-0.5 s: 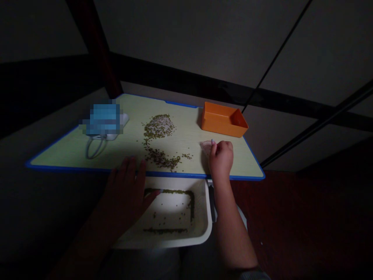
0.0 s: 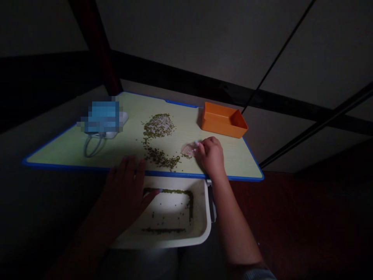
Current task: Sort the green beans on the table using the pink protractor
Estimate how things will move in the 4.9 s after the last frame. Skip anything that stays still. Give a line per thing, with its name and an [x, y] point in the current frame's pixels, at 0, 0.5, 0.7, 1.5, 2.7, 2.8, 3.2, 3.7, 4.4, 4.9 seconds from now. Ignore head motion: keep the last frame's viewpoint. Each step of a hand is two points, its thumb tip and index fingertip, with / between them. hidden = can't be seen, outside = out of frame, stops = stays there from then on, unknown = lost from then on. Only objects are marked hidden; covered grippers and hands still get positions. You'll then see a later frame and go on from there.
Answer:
pink transparent protractor: [190, 149] [187, 155] [191, 158] [201, 156] [209, 151] [207, 151] [205, 152] [183, 143] [187, 157] [196, 159]
right hand: [198, 142]/[199, 149] [195, 146]/[196, 153] [200, 148]/[202, 158] [210, 150]/[213, 158] [220, 147]/[220, 157] [219, 147]/[219, 158] [214, 147]/[213, 154] [187, 139]/[191, 140] [187, 148]/[189, 150] [198, 150]/[199, 153]

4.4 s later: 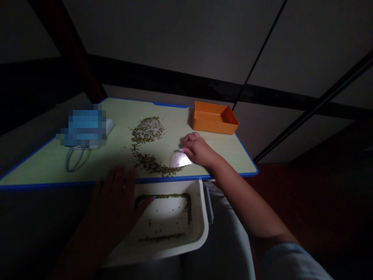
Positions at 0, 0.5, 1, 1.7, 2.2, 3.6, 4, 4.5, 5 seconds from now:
pink transparent protractor: [180, 159] [189, 161] [195, 161] [200, 161] [198, 161] [195, 163] [197, 165] stops
right hand: [179, 150]/[182, 152] [191, 152]/[192, 154] [198, 152]/[198, 155] [203, 152]/[206, 159] [202, 152]/[205, 158] [198, 154]/[203, 162] [199, 155]/[206, 162] stops

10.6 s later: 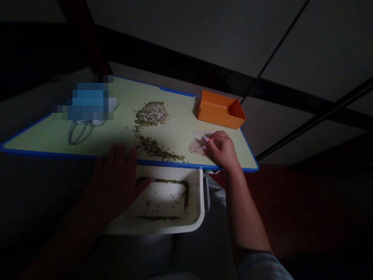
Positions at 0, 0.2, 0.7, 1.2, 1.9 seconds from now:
pink transparent protractor: [198, 147] [199, 148] [198, 151] [197, 155] [196, 155]
right hand: [206, 139]/[209, 148] [206, 139]/[210, 149] [204, 142]/[211, 152] [202, 146]/[209, 155] [201, 145]/[208, 155]

